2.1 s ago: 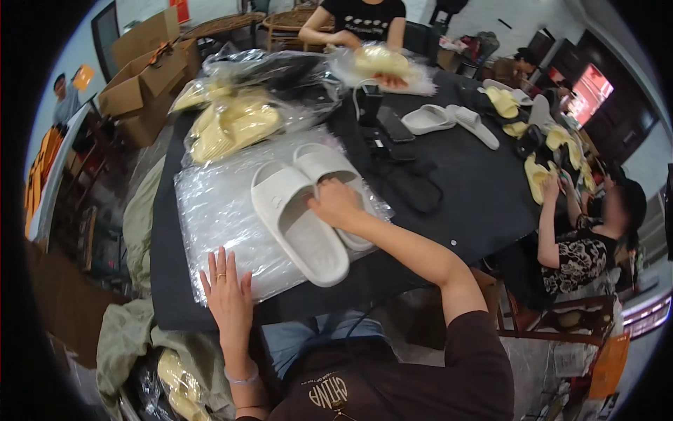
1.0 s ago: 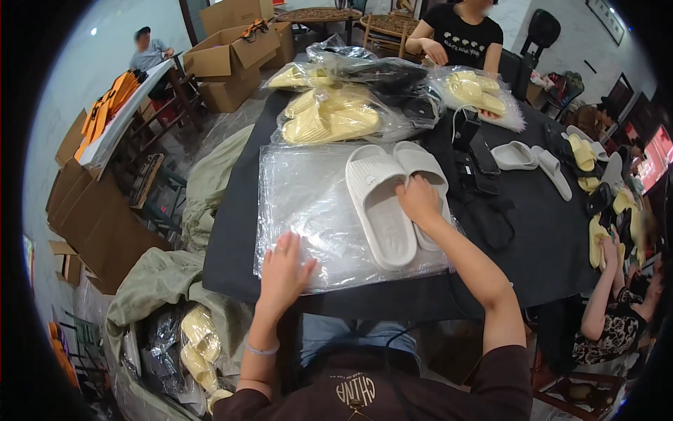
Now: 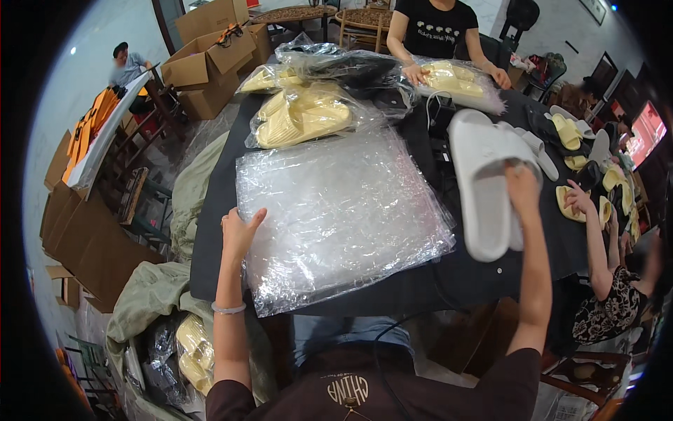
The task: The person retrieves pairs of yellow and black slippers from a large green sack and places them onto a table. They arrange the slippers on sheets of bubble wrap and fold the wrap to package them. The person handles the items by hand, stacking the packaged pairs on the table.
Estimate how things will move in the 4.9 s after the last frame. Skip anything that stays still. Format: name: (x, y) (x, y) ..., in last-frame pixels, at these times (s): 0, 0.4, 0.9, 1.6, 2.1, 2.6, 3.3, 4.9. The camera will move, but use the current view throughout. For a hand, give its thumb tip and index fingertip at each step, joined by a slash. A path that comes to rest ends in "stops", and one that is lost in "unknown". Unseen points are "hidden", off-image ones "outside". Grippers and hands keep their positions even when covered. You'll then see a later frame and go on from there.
pair of white slippers: (494, 181) (517, 217) (528, 228) stops
stack of clear plastic bags: (339, 218) (335, 216) (334, 210) (328, 229) (305, 156) (307, 202) (282, 237) (313, 164)
left hand: (264, 215)/(238, 211) (262, 206)/(237, 210) (257, 191)/(248, 207) (240, 208)/(249, 209) (185, 190)/(191, 170) (188, 216)/(192, 199) (195, 233)/(207, 234) (202, 197)/(203, 180)
right hand: (505, 168)/(509, 172) (520, 198)/(523, 200) (396, 192)/(423, 181) (389, 196)/(396, 206) (422, 163)/(421, 148) (419, 196)/(422, 179) (338, 194)/(347, 191) (401, 188)/(403, 179)

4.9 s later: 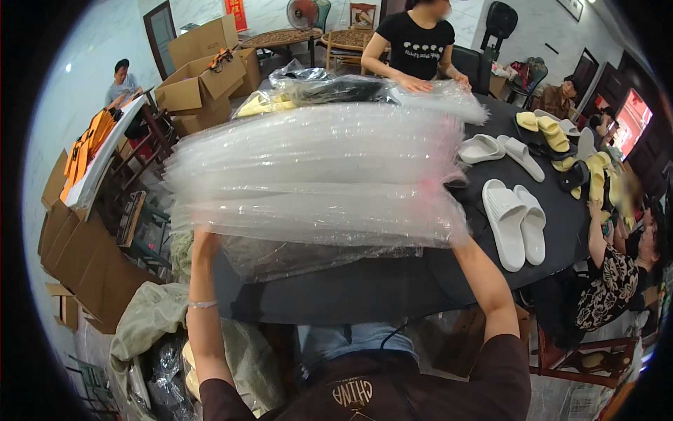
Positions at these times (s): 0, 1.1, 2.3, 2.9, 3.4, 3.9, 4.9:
stack of clear plastic bags: (321, 179) (341, 227) stops
pair of black slippers: (355, 92) (355, 92) (355, 92) (355, 92) (354, 91) (358, 56) (351, 190)
clear plastic bag: (353, 91) (353, 91) (353, 91) (353, 91) (349, 88) (357, 53) (339, 170)
left hand: (215, 210)/(214, 195) (266, 216)/(254, 195) (325, 215)/(312, 190) (328, 216)/(313, 192) unknown
right hand: (402, 197)/(403, 189) (403, 206)/(409, 181) (362, 246)/(358, 215) (348, 102)/(339, 80) (351, 103)/(351, 97) (411, 44)/(408, 46) (347, 108)/(349, 92)

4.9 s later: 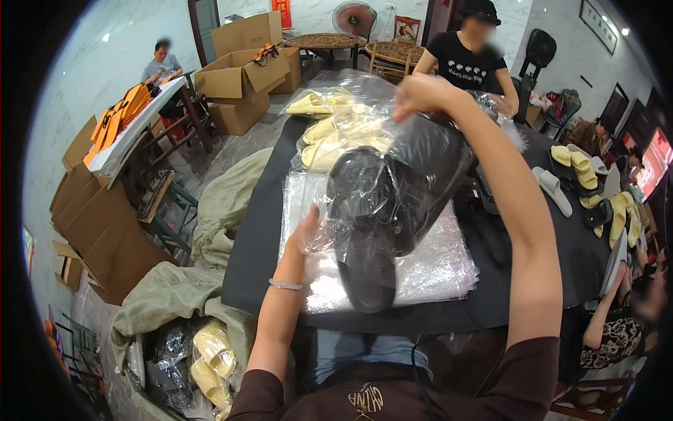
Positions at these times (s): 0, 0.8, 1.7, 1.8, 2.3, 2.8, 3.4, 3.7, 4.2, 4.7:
pair of black slippers: (391, 205) (380, 237) (376, 228) (376, 237) (378, 228) (385, 243) (406, 241) (520, 182) (276, 252) (367, 240)
clear plastic bag: (385, 184) (370, 241) (363, 236) (363, 236) (365, 232) (370, 237) (371, 235) (373, 235) (374, 240) (374, 240)
left hand: (320, 206)/(345, 212) (297, 185)/(298, 190) (306, 197)/(309, 200) (305, 198)/(309, 203) (301, 196)/(309, 200) (277, 183)/(292, 189) (300, 204)/(293, 209) (297, 201)/(287, 201) (321, 230)/(318, 214) (322, 215)/(323, 195)
right hand: (400, 123)/(402, 107) (424, 289)/(415, 272) (396, 234)/(399, 211) (387, 234)/(392, 210) (387, 215)/(380, 198) (401, 239)/(388, 230) (426, 234)/(414, 230) (545, 183)/(543, 172) (301, 215)/(301, 207) (367, 222)/(373, 216)

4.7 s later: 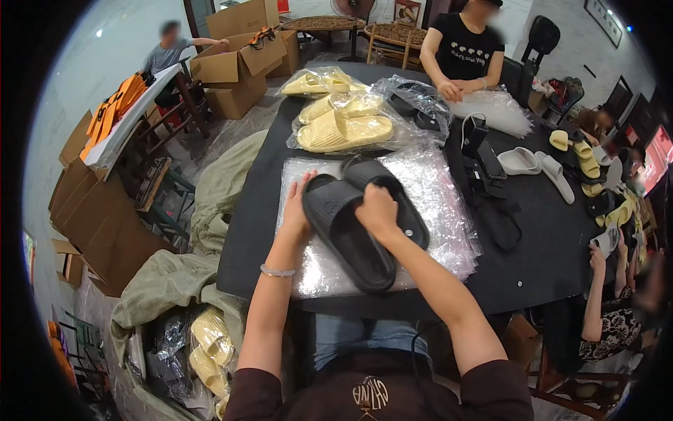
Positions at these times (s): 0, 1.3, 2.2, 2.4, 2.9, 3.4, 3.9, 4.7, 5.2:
pair of black slippers: (366, 221) (414, 218) (356, 223) (357, 225) (410, 215) stops
left hand: (319, 196)/(321, 176) (314, 260)/(290, 238) (296, 227)/(294, 201) (301, 224)/(296, 203) (308, 224)/(298, 204) (283, 301)/(276, 289) (222, 359)/(236, 356) (193, 372)/(197, 365) (198, 358)/(206, 348)
right hand: (366, 203)/(372, 196) (417, 201)/(428, 197) (351, 207)/(364, 202) (354, 210)/(367, 206) (409, 201)/(423, 198) (417, 244)/(410, 227) (468, 273)/(461, 262) stops

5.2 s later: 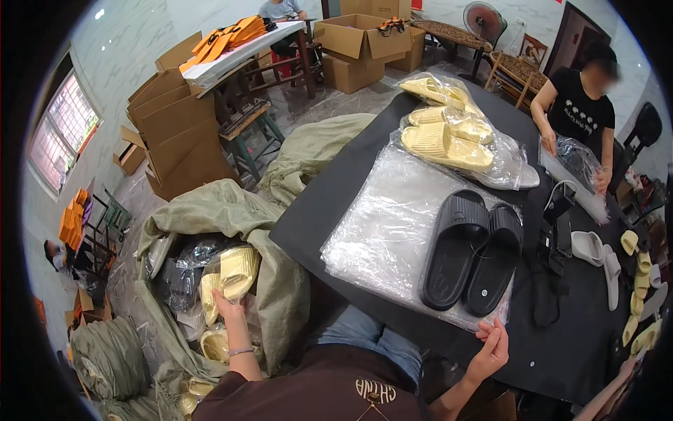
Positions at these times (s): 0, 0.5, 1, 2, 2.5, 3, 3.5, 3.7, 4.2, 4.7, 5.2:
pair of black slippers: (472, 253) (472, 253) (472, 253) (482, 257) (550, 269) (581, 317) stops
pair of yellow slippers: (229, 280) (222, 283) (168, 297) (395, 236) (394, 249) (395, 248) (399, 242) (401, 243) (395, 240) (404, 228) (444, 231)
clear plastic bag: (229, 280) (222, 283) (171, 295) (403, 231) (409, 252) (413, 251) (416, 248) (416, 250) (408, 245) (422, 237) (450, 240)
left hand: (212, 287)/(224, 282) (207, 300)/(212, 292) (151, 335)/(156, 323) (344, 223)/(355, 221) (343, 228)/(353, 226) (341, 227)/(353, 224) (347, 239)/(359, 226) (349, 241)/(362, 226) (318, 191)/(328, 204) (325, 170)/(330, 176) (353, 196)/(346, 213)
right hand: (497, 330)/(495, 319) (492, 321)/(489, 309) (492, 315)/(489, 303) (477, 244)/(493, 240) (557, 265)/(566, 269) (555, 281)/(552, 283) (504, 275)/(493, 284) (500, 298)/(489, 295) (488, 213)/(485, 224) (536, 196)/(532, 198) (559, 236)/(544, 237)

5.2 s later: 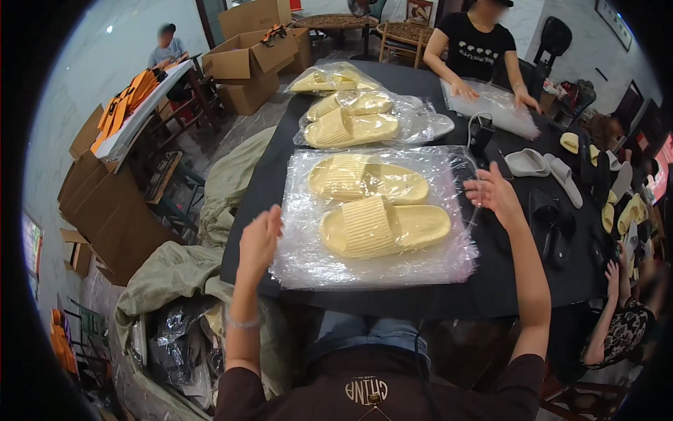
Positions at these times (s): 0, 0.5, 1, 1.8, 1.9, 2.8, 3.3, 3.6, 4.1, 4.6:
pair of yellow slippers: (376, 205) (376, 205) (374, 208) (379, 207) (378, 207) (368, 208) (368, 208) (367, 206) (377, 184) (535, 194)
clear plastic bag: (383, 213) (380, 217) (377, 212) (378, 212) (377, 212) (377, 214) (377, 214) (379, 210) (389, 192) (377, 91)
left hand: (276, 210)/(278, 228) (293, 262)/(285, 264) (292, 266)/(286, 274) (294, 270)/(289, 277) (294, 270)/(289, 278) (270, 261)/(267, 258) (276, 226)/(280, 203) (279, 238)/(296, 214) (287, 218)/(290, 182) (269, 96)/(282, 111)
right hand: (489, 165)/(476, 172) (482, 204)/(484, 205) (302, 164)/(309, 158) (300, 165)/(306, 159) (299, 166)/(305, 160) (428, 141)/(425, 135) (454, 219)/(449, 204) (388, 214)/(378, 189) (382, 182)/(373, 169) (524, 187)/(520, 170)

